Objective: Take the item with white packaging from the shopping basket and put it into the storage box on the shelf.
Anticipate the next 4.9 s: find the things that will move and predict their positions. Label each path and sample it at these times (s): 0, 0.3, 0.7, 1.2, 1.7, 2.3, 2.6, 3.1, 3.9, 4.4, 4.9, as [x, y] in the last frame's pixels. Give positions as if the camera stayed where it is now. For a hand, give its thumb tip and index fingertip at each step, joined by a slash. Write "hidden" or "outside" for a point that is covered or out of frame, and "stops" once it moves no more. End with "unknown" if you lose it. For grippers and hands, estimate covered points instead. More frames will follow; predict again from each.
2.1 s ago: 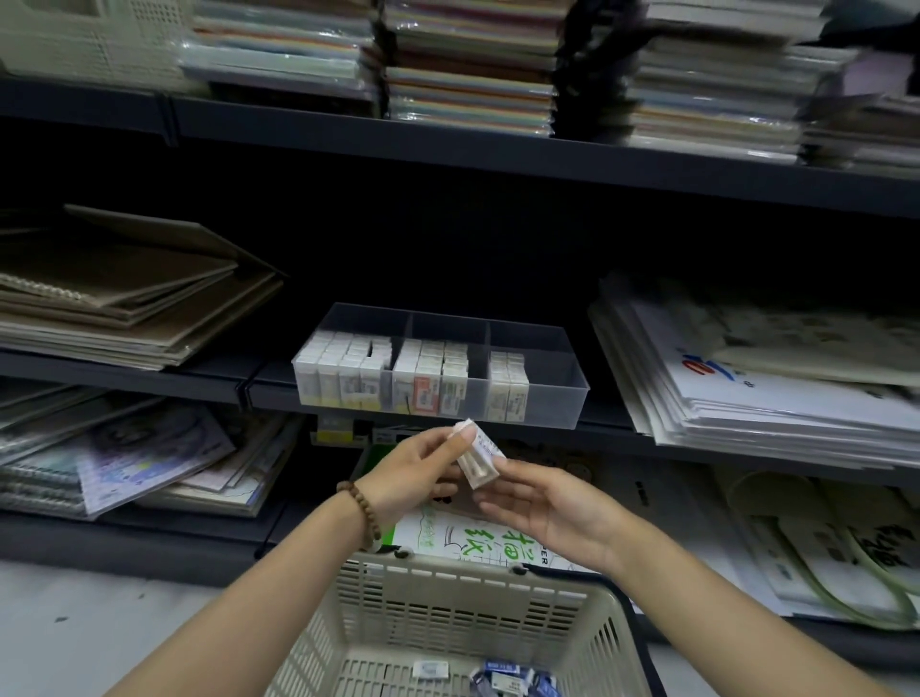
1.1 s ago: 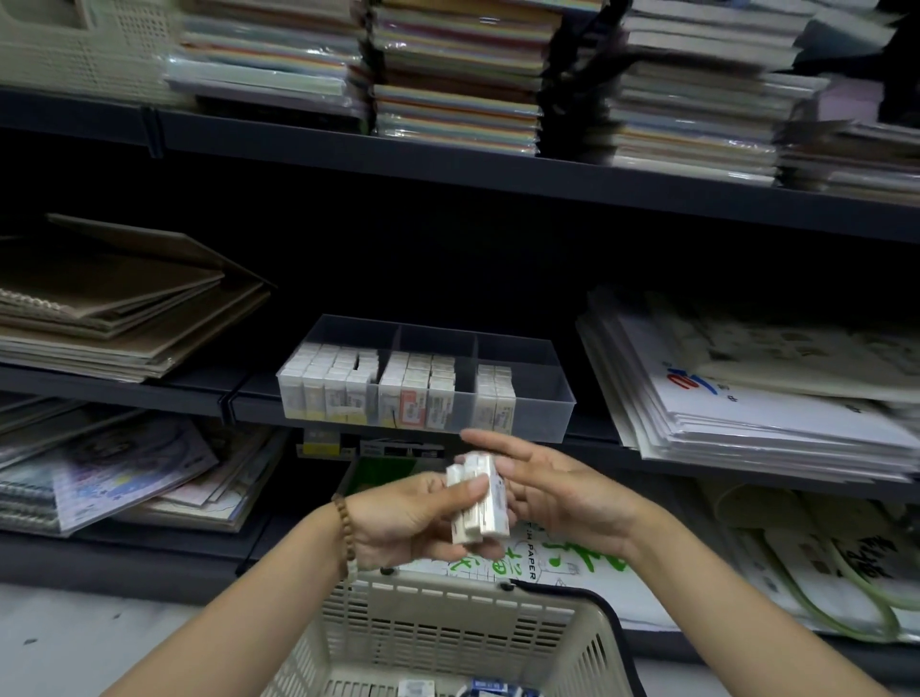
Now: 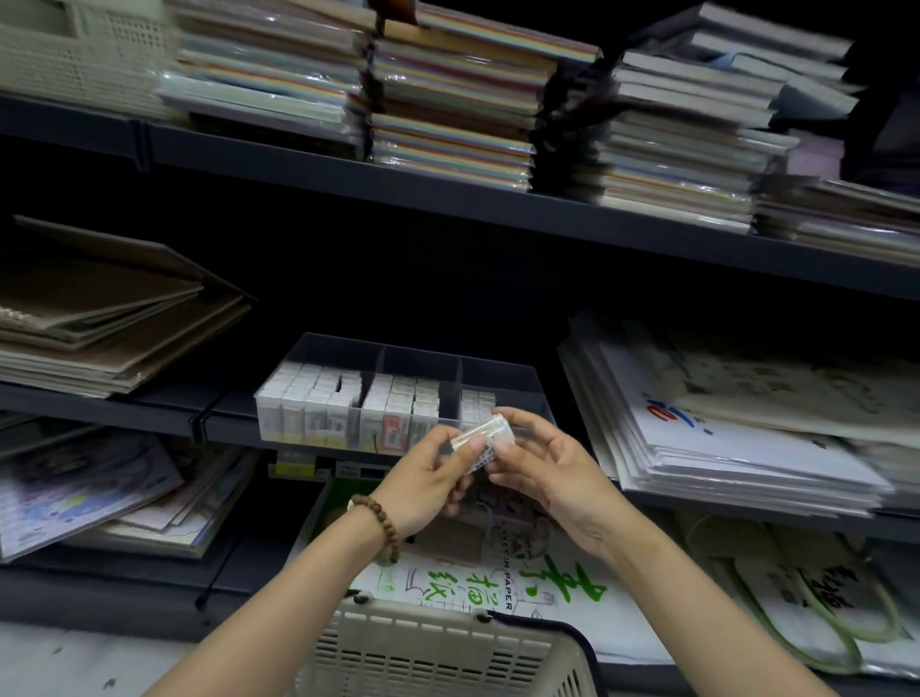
bunch of white erasers: [483, 440] [516, 387] [513, 410] [497, 413] [499, 411] [499, 411] hidden hidden hidden hidden hidden
left hand: [483, 439]/[484, 449] [443, 385]/[444, 378] [413, 417]/[401, 390] [410, 415]/[402, 387] [405, 440]/[405, 396] outside outside outside outside outside outside
right hand: [493, 440]/[487, 411] [524, 383]/[508, 378] [501, 417]/[513, 389] [500, 407]/[499, 413] [508, 380]/[509, 379] outside outside outside outside outside outside

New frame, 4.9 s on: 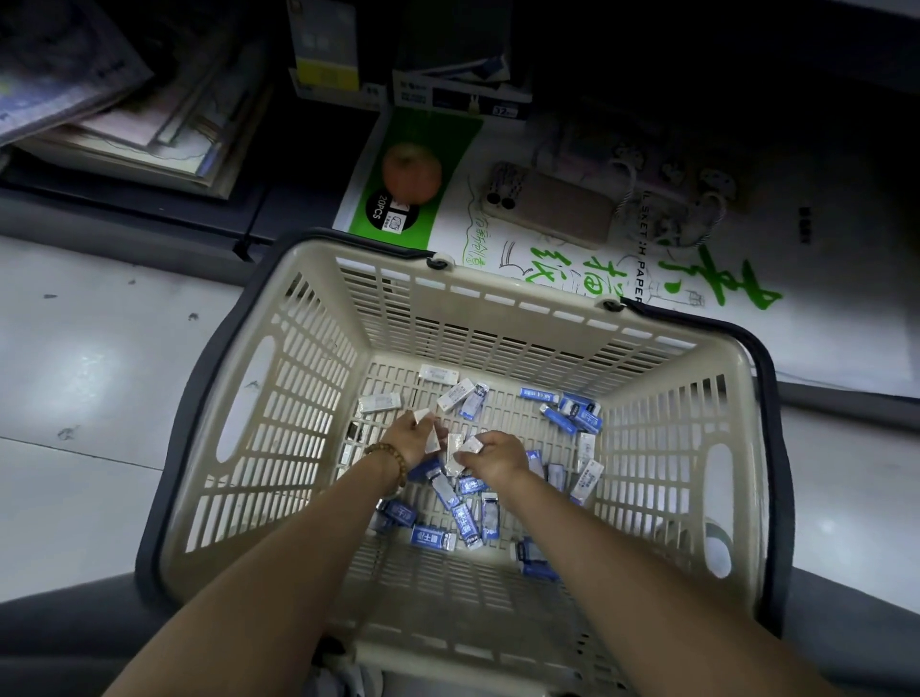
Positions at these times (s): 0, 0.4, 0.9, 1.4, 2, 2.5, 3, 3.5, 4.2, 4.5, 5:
bunch of white erasers: [463, 450] [467, 419] [593, 260] [692, 38] outside [743, 72] outside outside outside outside outside
left hand: [430, 415]/[441, 429] [436, 386]/[450, 402] [551, 205]/[519, 203] outside outside outside outside unknown
right hand: [451, 457]/[470, 444] [462, 418]/[470, 413] [670, 220]/[623, 227] outside unknown

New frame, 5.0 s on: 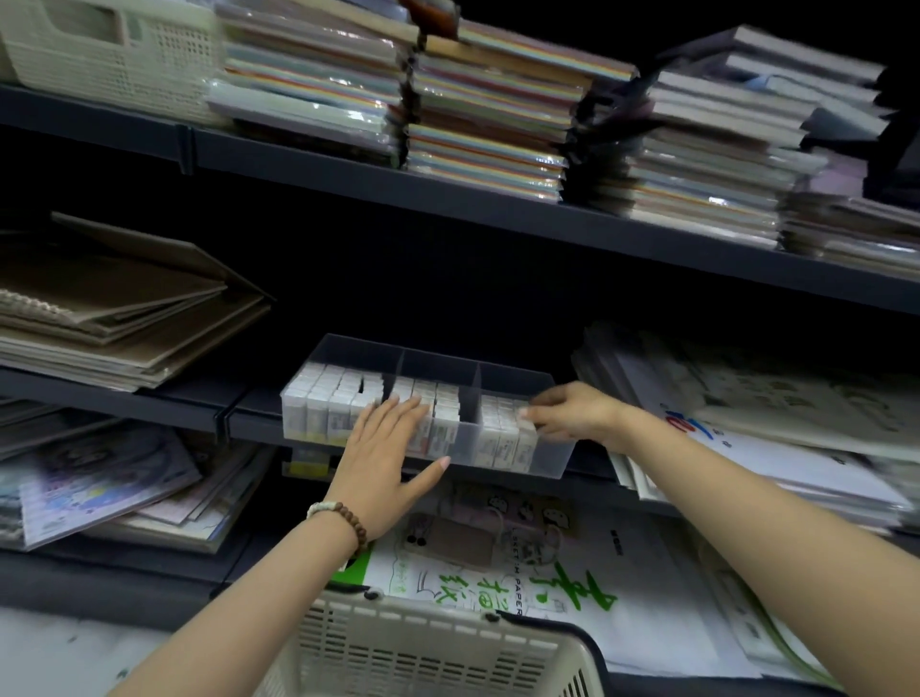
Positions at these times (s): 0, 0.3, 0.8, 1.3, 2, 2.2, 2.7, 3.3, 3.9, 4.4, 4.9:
bunch of white erasers: hidden outside outside outside outside outside outside [325, 691] [475, 539] [470, 521] [492, 538]
left hand: [451, 453]/[432, 395] [423, 570]/[414, 520] outside outside outside outside outside [341, 694]/outside [466, 503]/[486, 522] [470, 493]/[484, 512] [505, 551]/[521, 543]
right hand: [514, 414]/[531, 405] [513, 509]/[506, 497] outside outside outside outside outside outside [488, 535]/[487, 542] [480, 527]/[474, 531] [494, 514]/[476, 496]

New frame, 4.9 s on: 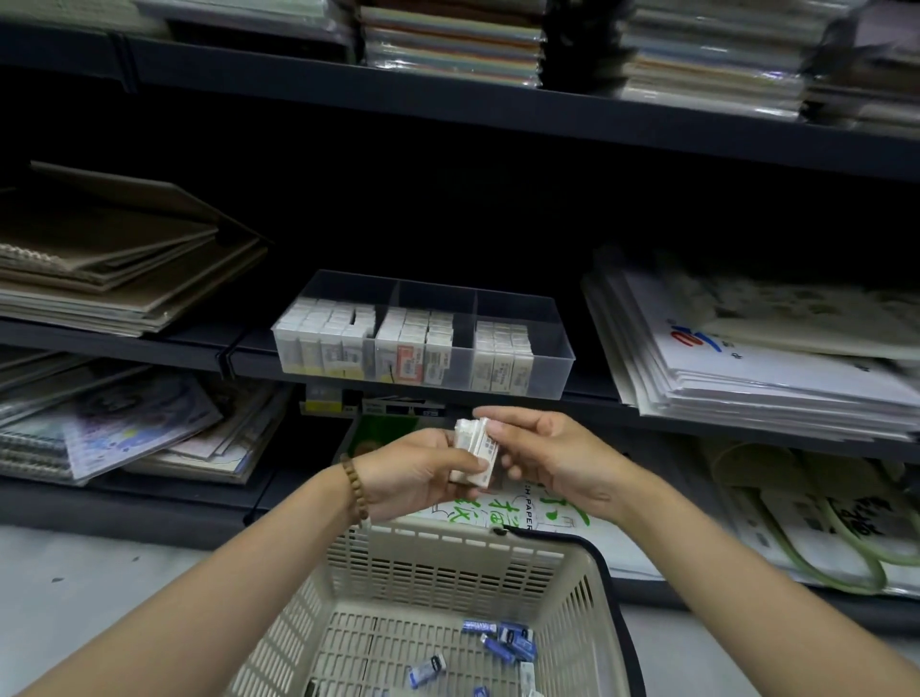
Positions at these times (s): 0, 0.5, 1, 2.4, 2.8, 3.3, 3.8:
bunch of white erasers: [474, 451] [491, 418] [534, 326] [530, 340] [521, 341] hidden hidden
left hand: [493, 465]/[509, 457] [500, 432]/[502, 432] [475, 333]/[476, 322] [395, 350]/[389, 311] [403, 414]/[398, 369] [397, 686]/[383, 646] [409, 669]/[398, 663]
right hand: [481, 431]/[466, 417] [501, 416]/[492, 389] [536, 330]/[522, 321] [528, 335]/[528, 344] [520, 361]/[511, 362] outside outside/[498, 688]

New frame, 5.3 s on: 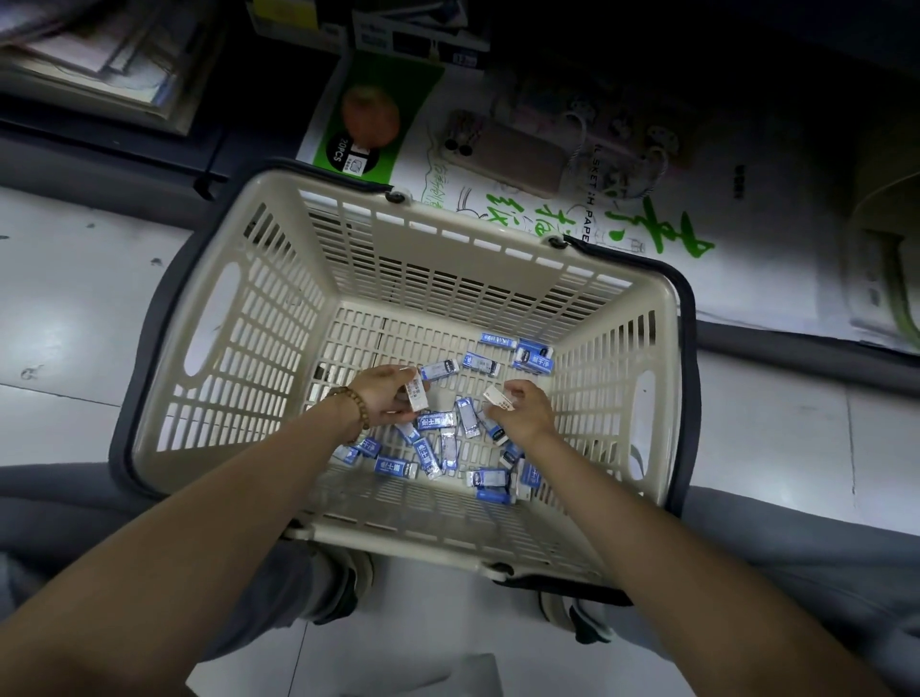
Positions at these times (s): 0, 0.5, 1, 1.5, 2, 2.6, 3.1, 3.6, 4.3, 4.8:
bunch of white erasers: [417, 392] [414, 401] [440, 399] [431, 395] [442, 347] [516, 46] outside [565, 5] outside outside
left hand: [416, 372]/[422, 378] [410, 382]/[414, 384] [439, 381]/[440, 396] [432, 386]/[431, 390] [448, 339]/[445, 335] outside outside outside outside outside
right hand: [485, 404]/[502, 387] [462, 432]/[477, 423] [460, 405]/[456, 396] [522, 477]/[520, 459] [507, 389]/[515, 390] [624, 52]/[618, 36] outside outside outside outside

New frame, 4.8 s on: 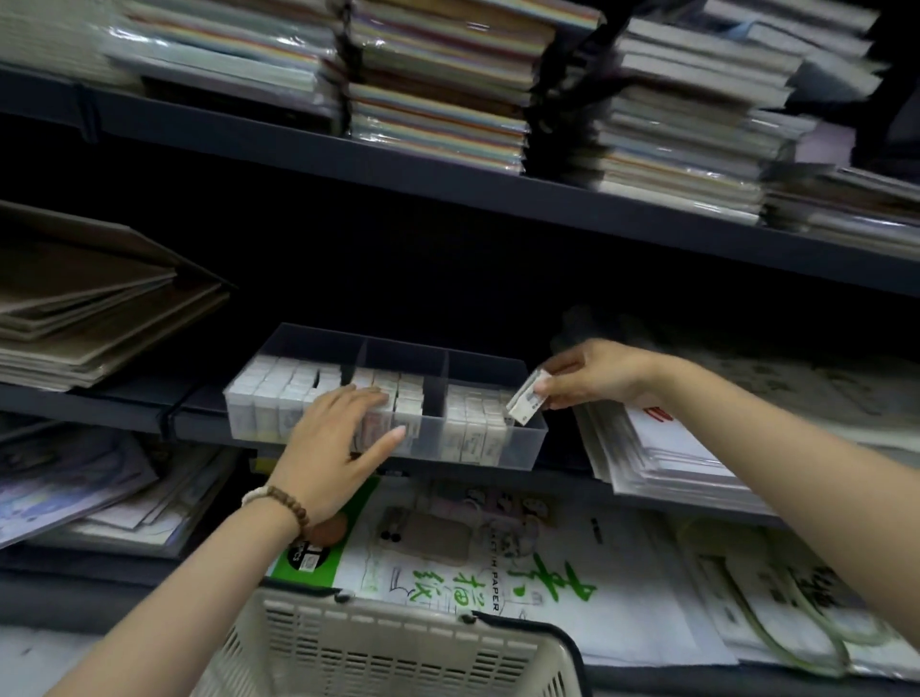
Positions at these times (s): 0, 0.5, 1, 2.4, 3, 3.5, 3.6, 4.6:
clear plastic storage box: [388, 397] [388, 397] [386, 397] [377, 398] [398, 417] [439, 407] [440, 408] [446, 403]
bunch of white erasers: [528, 397] [526, 407] [512, 429] hidden hidden hidden hidden hidden
left hand: [402, 429]/[390, 389] [401, 430]/[389, 396] [403, 428]/[388, 393] [241, 373]/[221, 359] [339, 442]/[336, 479] [394, 426]/[403, 439] [358, 408]/[364, 410] [318, 374]/[297, 360]
right hand: [532, 389]/[528, 385] [522, 399]/[517, 380] [492, 443]/[503, 389] [253, 452]/[396, 409] [471, 470]/[485, 444] [464, 450]/[535, 444] [473, 452]/[536, 445] [528, 437]/[573, 408]

